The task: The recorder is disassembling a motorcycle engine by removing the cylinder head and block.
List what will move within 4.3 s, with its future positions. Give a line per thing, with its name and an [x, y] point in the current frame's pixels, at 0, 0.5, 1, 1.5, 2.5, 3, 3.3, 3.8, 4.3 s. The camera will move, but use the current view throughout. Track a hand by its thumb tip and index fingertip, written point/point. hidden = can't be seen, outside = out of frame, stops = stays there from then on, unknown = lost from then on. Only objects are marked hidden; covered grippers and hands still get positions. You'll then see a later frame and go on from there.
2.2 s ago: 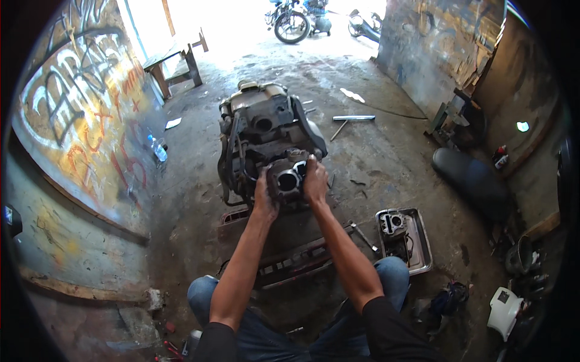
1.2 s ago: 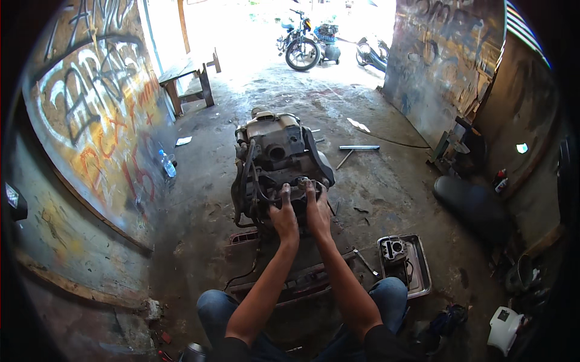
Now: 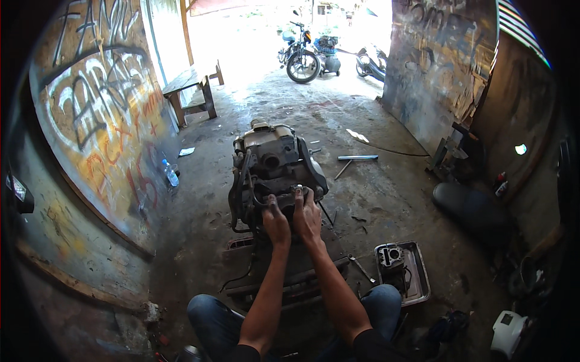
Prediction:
grey metal cylinder block: [287, 203] [288, 204] [288, 202] [286, 204] [295, 209] [295, 211] [296, 211] [284, 216] [285, 216]
left hand: [274, 198]/[276, 200] [274, 203]/[275, 204] [273, 201]/[276, 199] [265, 207]/[270, 205] [272, 198]/[275, 198] [272, 197]/[289, 195] [264, 211]/[285, 199] [259, 213]/[275, 206] [267, 212]/[279, 206]
right hand: [299, 192]/[305, 191] [299, 192]/[304, 190] [296, 194]/[308, 189] [296, 195]/[307, 189] [315, 186]/[313, 182] [317, 188]/[315, 187] [343, 202]/[335, 202] [379, 323]/[376, 319] [377, 321]/[377, 317]

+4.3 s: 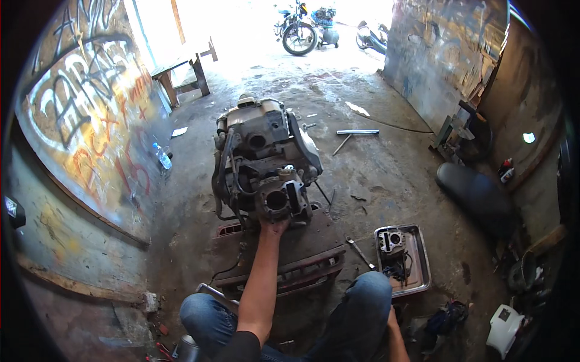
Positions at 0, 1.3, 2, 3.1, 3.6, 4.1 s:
grey metal cylinder block: [281, 197] [298, 201] [299, 203] [303, 209] [304, 213] [305, 215]
hammer: hidden hidden [403, 292] [305, 157] [304, 161] [302, 154]
left hand: [261, 194]/[273, 187] [269, 199]/[286, 193] [269, 201]/[287, 196] [273, 205]/[291, 200] [276, 209]/[292, 205] [278, 216]/[293, 213]
right hand: [377, 309]/[377, 304] [375, 344]/[380, 339] [396, 294]/[398, 292] [304, 138]/[305, 138] [304, 144]/[305, 146] [301, 140]/[301, 137]

